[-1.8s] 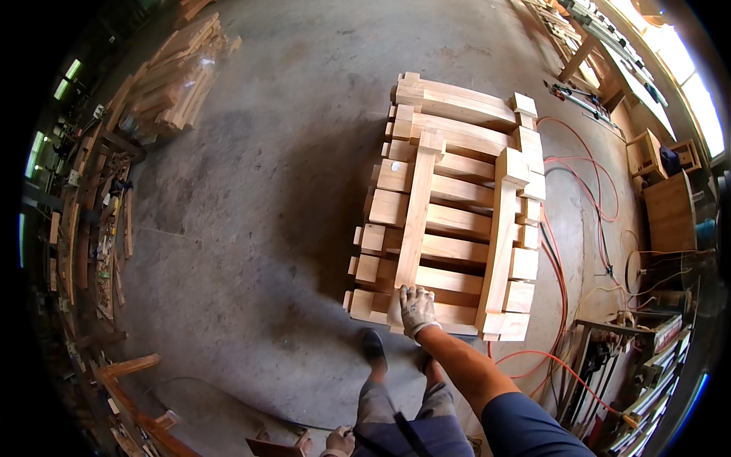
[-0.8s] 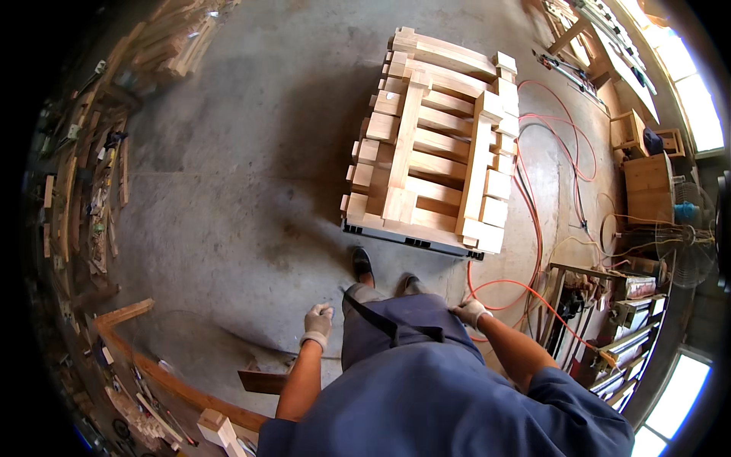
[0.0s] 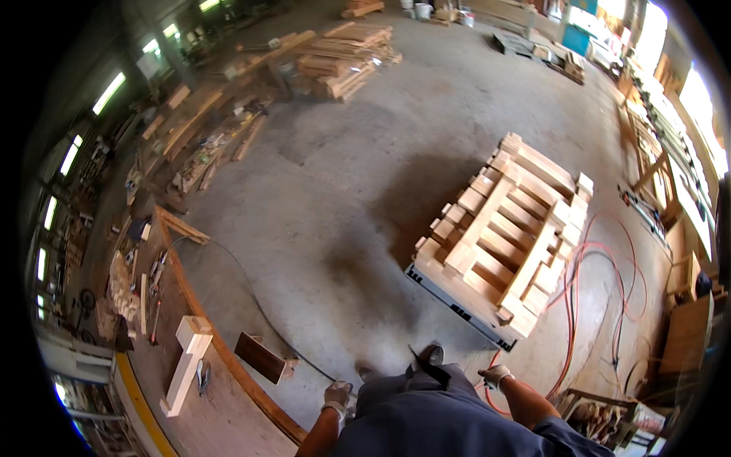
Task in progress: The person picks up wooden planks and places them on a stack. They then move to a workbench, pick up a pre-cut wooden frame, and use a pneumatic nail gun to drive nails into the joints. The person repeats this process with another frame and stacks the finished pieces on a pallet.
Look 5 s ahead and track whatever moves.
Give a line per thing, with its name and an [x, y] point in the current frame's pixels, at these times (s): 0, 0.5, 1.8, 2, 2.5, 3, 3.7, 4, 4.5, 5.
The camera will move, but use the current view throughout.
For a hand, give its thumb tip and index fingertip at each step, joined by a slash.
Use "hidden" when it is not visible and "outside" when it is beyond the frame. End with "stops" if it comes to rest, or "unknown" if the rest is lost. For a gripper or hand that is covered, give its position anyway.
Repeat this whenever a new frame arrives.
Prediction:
long wooden piece with block end and tenon: [185, 368] [185, 368] [185, 368] [185, 368] [185, 368] [185, 368] [185, 368] [185, 368] [198, 369] [201, 370]
metal pliers: [202, 376] [202, 376] [202, 376] [202, 376] [202, 376] [207, 380] [232, 371] [236, 365] [264, 339] [330, 310]
left hand: [350, 383]/[347, 382] [307, 393]/[303, 386] [284, 421]/[282, 425] [283, 419]/[283, 425] [271, 413]/[275, 417] [226, 390]/[218, 384] [256, 387]/[250, 382] [244, 371]/[240, 364] [214, 371]/[195, 357] [218, 367]/[199, 357]
right hand: [479, 371]/[485, 377] [416, 352]/[426, 352] [321, 319]/[325, 318] [283, 325]/[289, 324] [216, 331]/[210, 315] [264, 352]/[268, 343] [255, 369]/[242, 357] [268, 365]/[268, 359] [284, 348]/[297, 344] [345, 323]/[359, 326]

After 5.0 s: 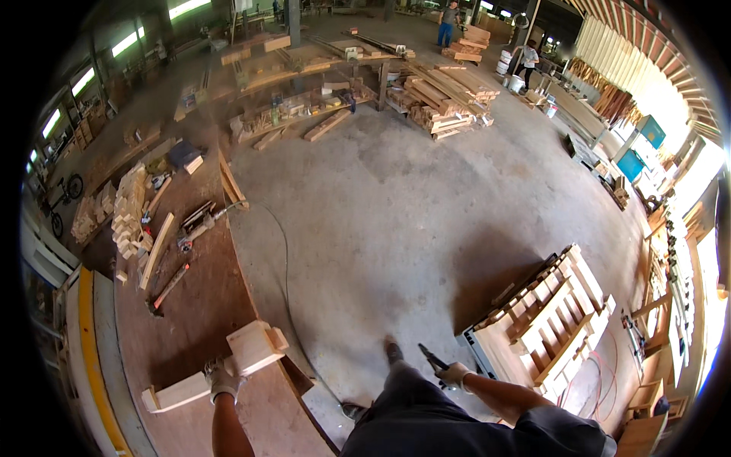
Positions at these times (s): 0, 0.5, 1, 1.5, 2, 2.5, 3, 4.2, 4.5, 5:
long wooden piece with block end and tenon: [219, 374] [239, 400] [241, 401] [244, 398] [241, 413] [229, 393] [229, 394] [237, 407] stops
metal pliers: [435, 361] [472, 345] [437, 351] [396, 362] [373, 362] [367, 360] [360, 357] [320, 352] [314, 351] [310, 351]
left hand: [246, 378]/[219, 356] [263, 405]/[235, 384] [272, 391]/[246, 374] [276, 390]/[250, 371] [269, 419]/[253, 392] [238, 383]/[231, 380] [261, 396]/[236, 371] [274, 403]/[247, 382] stops
right hand: [435, 374]/[442, 379] [468, 359]/[474, 361] [436, 365]/[443, 370] [404, 375]/[412, 379] [381, 375]/[391, 378] [380, 374]/[389, 374] [375, 371]/[382, 368] [347, 349]/[353, 341] [344, 346]/[353, 337] [338, 349]/[352, 336]

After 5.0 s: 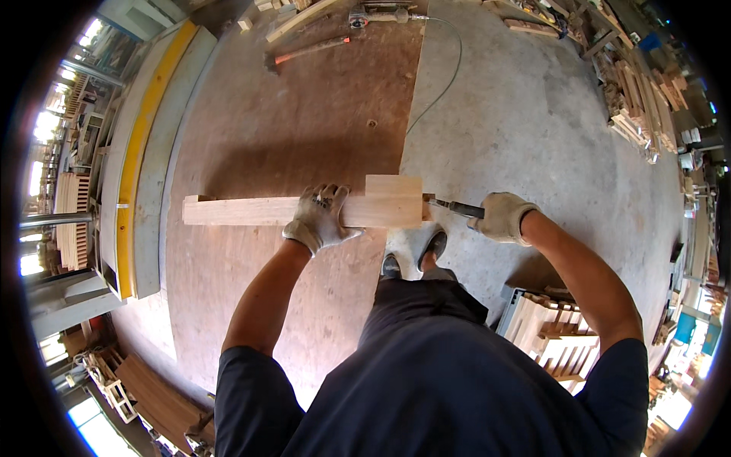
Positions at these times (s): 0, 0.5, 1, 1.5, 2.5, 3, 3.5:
long wooden piece with block end and tenon: [311, 210] [311, 213] [309, 211] [307, 211] [314, 218] [308, 209] [310, 240]
metal pliers: [460, 208] [451, 228] [463, 222] [459, 220] [481, 243] [470, 247] [459, 247]
left hand: [357, 229]/[347, 189] [356, 230]/[346, 189] [357, 228]/[346, 189] [358, 228]/[345, 191] [355, 236]/[346, 191] [345, 217]/[336, 171] [354, 243]/[349, 211]
right hand: [476, 225]/[493, 223] [452, 247]/[451, 252] [488, 236]/[487, 217] [492, 227]/[493, 213] [481, 263]/[481, 268] [473, 269]/[477, 269] [469, 265]/[473, 257]

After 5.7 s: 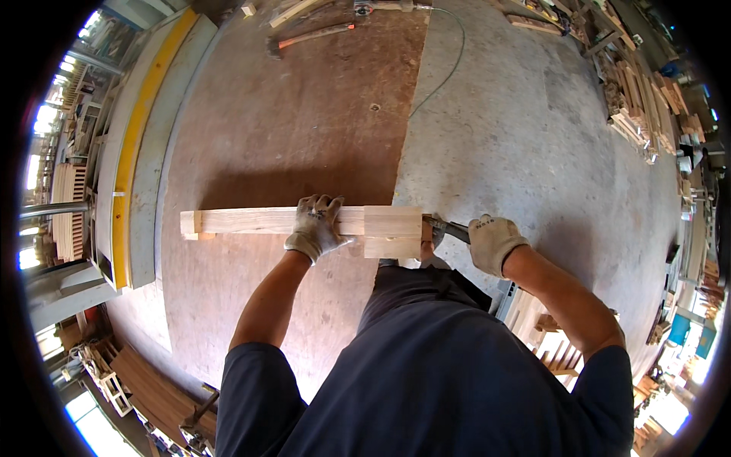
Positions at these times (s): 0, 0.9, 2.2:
right hand: [480, 246]/[480, 236] [457, 261]/[451, 260] [480, 237]/[474, 214]

